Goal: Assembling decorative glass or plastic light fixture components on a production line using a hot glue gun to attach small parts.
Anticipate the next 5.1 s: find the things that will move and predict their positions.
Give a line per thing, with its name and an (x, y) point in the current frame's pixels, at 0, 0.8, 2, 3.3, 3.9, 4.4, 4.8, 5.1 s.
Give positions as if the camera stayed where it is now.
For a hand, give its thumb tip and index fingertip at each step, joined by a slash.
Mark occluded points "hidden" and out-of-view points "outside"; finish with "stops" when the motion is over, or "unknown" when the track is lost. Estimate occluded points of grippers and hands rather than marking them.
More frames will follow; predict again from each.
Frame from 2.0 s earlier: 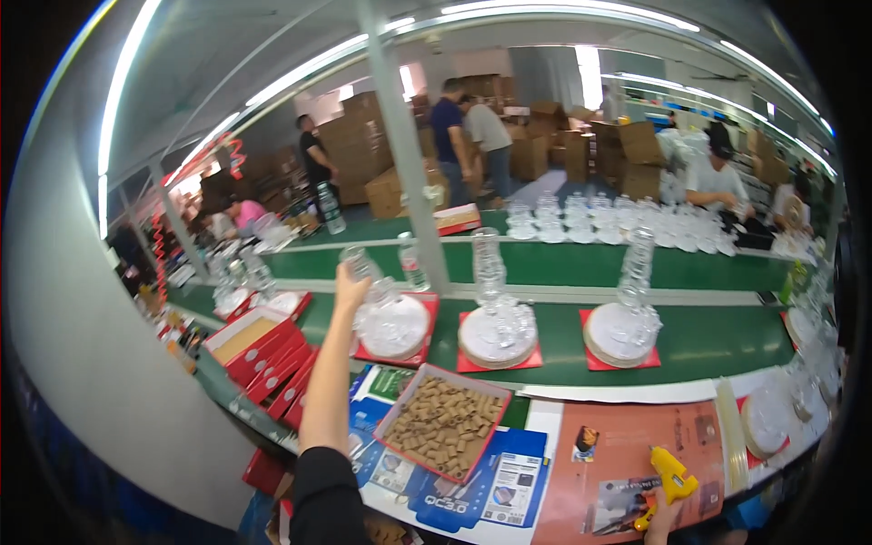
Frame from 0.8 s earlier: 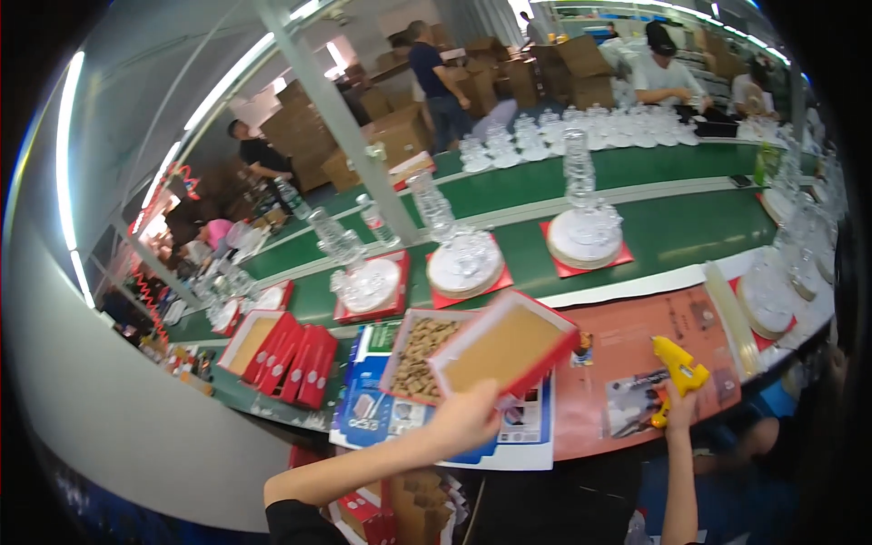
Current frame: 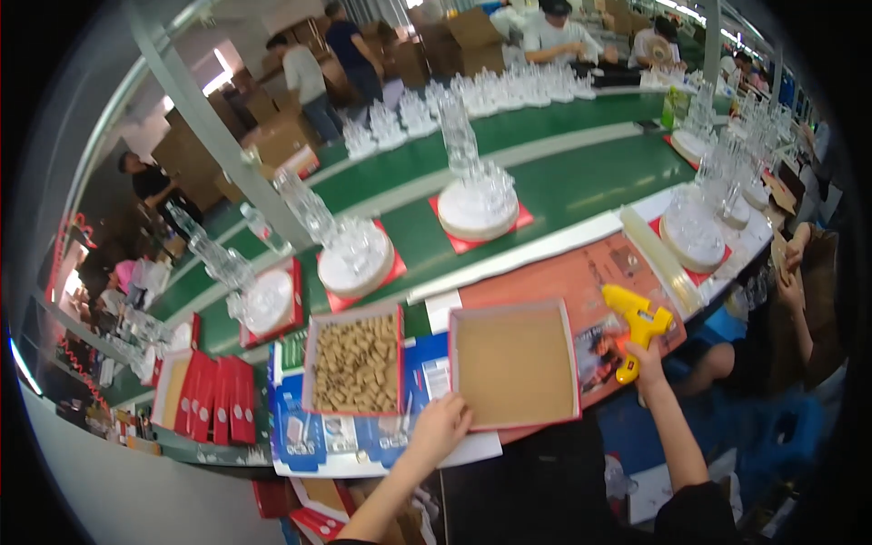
yellow hot glue gun: (638, 317) (599, 348) (526, 330) (582, 298) (573, 350) (576, 352) (572, 372) (560, 400)
left hand: (470, 412)/(466, 405) (463, 404)/(464, 380) (458, 348)/(440, 329) stops
right hand: (626, 343)/(631, 322) (595, 388)/(583, 350) (523, 356)/(522, 348) (574, 320)/(573, 316) (567, 378)/(564, 369) (569, 376)/(572, 374) (569, 399)/(563, 379) (559, 432)/(556, 424)

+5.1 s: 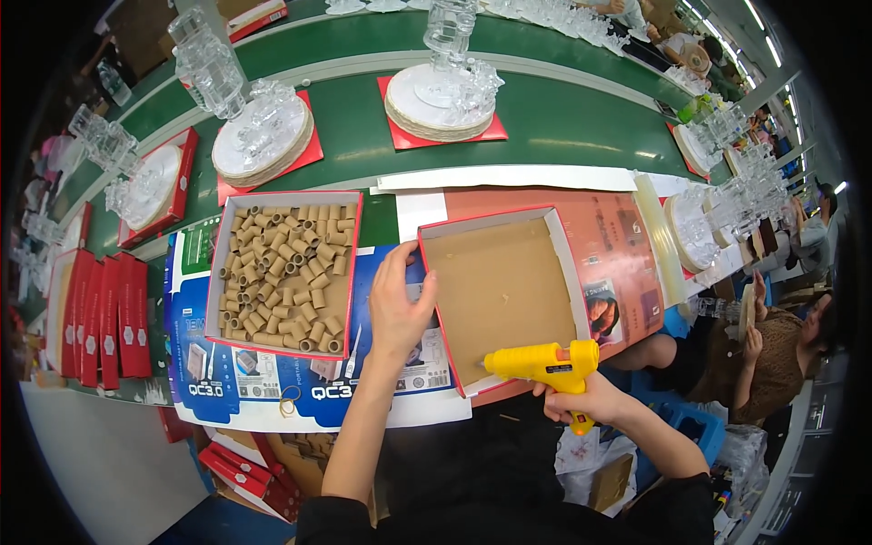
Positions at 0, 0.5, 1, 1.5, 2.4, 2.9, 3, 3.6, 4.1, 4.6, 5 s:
yellow hot glue gun: (550, 365) (557, 365) (622, 347) (620, 350) (662, 285) (656, 275) (653, 276) (667, 280) (677, 284) (678, 278) (677, 277)
shallow red cardboard tray: (503, 298) (504, 296) (503, 297) (501, 299) (515, 302) (562, 295) stops
clear glass fixture on round base with red card: (252, 120) (252, 120) (252, 120) (252, 120) (252, 120) (252, 120) (233, 111) (307, 22) (601, 294) (597, 264) (554, 263)
right hand: (547, 404)/(540, 392) (554, 406)/(545, 390) (611, 380)/(606, 365) (607, 385)/(603, 368) (634, 301)/(635, 288) (625, 290)/(623, 285) stops

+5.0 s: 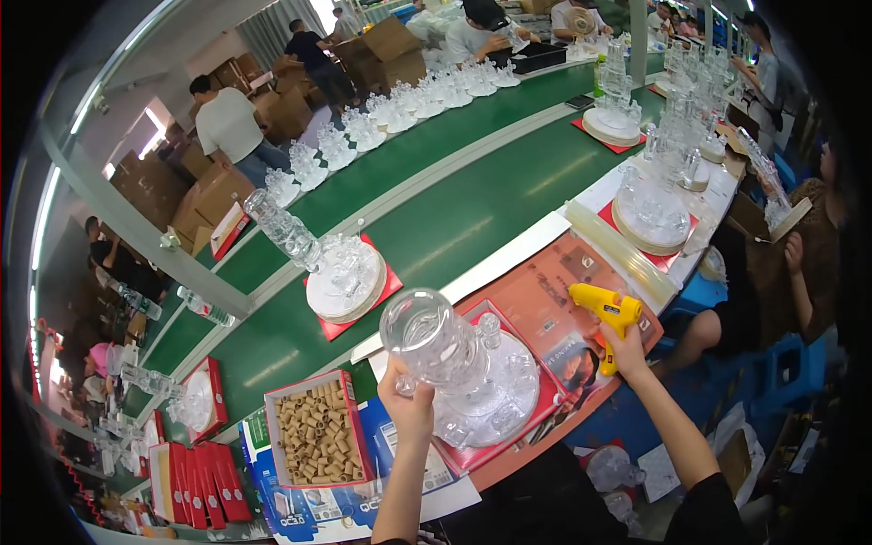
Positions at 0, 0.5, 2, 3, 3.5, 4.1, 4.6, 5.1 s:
yellow hot glue gun: (609, 308) (604, 317) (605, 372) stops
shallow red cardboard tray: (490, 387) (476, 390) (472, 388) (471, 383) (462, 470) (459, 494) (457, 501) (439, 461)
clear glass fixture on round base with red card: (469, 372) (468, 365) (467, 361) (463, 362) (479, 461) (498, 477) (493, 484) (434, 439)
left hand: (426, 381)/(412, 361) (406, 386)/(406, 377) (427, 444)/(422, 420) (469, 448)/(468, 435) (424, 478)/(427, 459) (448, 477)/(472, 451) (434, 487)/(461, 456) (414, 502)/(440, 464)
right hand: (603, 325)/(601, 321) (627, 335)/(623, 327) (544, 373)/(537, 354) (460, 343)/(447, 285) (499, 476)/(489, 400) (528, 486)/(520, 406) (500, 475)/(480, 414) (427, 388)/(427, 334)

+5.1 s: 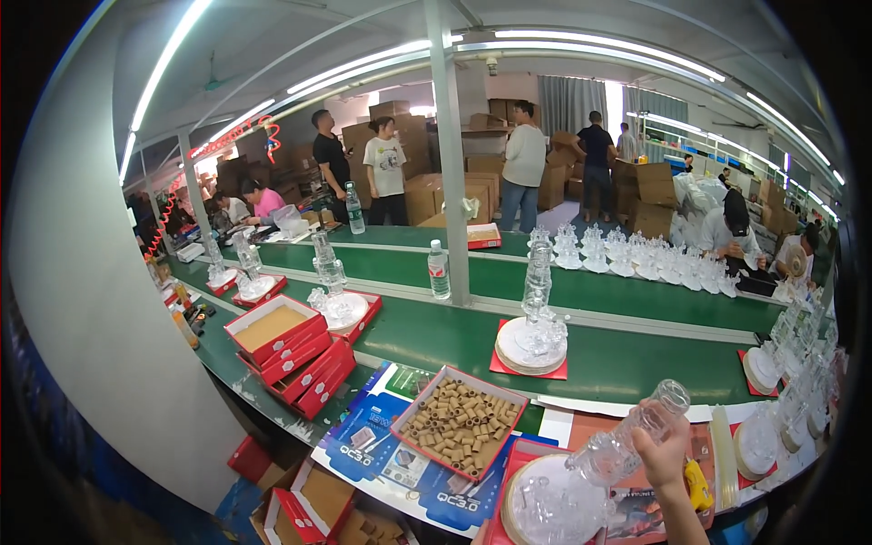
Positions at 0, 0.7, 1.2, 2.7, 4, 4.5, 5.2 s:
yellow hot glue gun: (696, 485) (696, 485) (694, 490) (646, 526) (634, 532) stops
shallow red cardboard tray: (552, 501) (565, 478) stops
clear glass fixture on round base with red card: (583, 477) (588, 449) stops
left hand: (486, 522)/(523, 512) (474, 443)/(468, 425) (478, 450)/(477, 437) (544, 526)/(549, 512) (559, 526)/(555, 519) (556, 526)/(554, 519) (546, 523)/(550, 515)
right hand: (634, 432)/(647, 405) (661, 496)/(670, 483) (675, 520)/(683, 517) outside outside stops

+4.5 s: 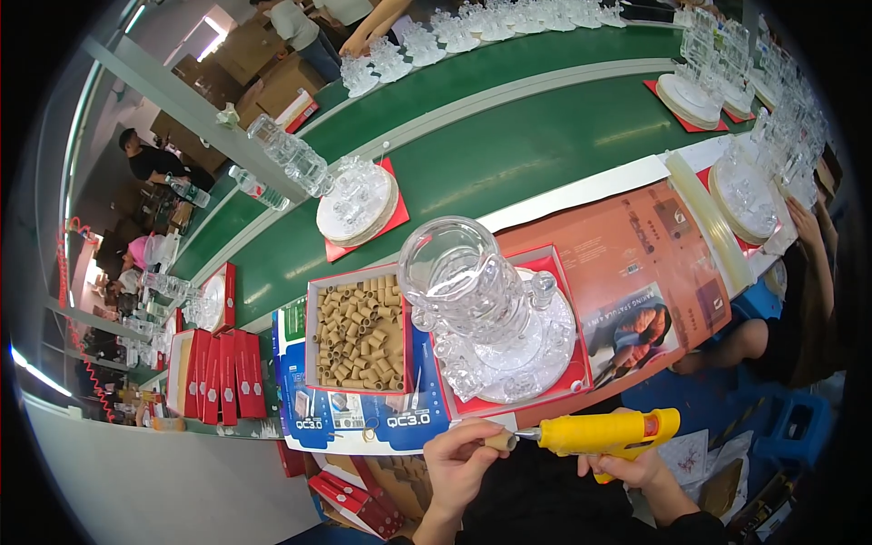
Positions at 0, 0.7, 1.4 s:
yellow hot glue gun: (610, 433) (605, 444) (654, 390)
small brown cardboard tube: (501, 441) (496, 435) (483, 427)
left hand: (496, 448)/(497, 427) (491, 433)/(491, 422) (479, 429)/(475, 419)
right hand: (599, 463)/(597, 435) (596, 471)/(593, 443) (638, 420)/(637, 380)

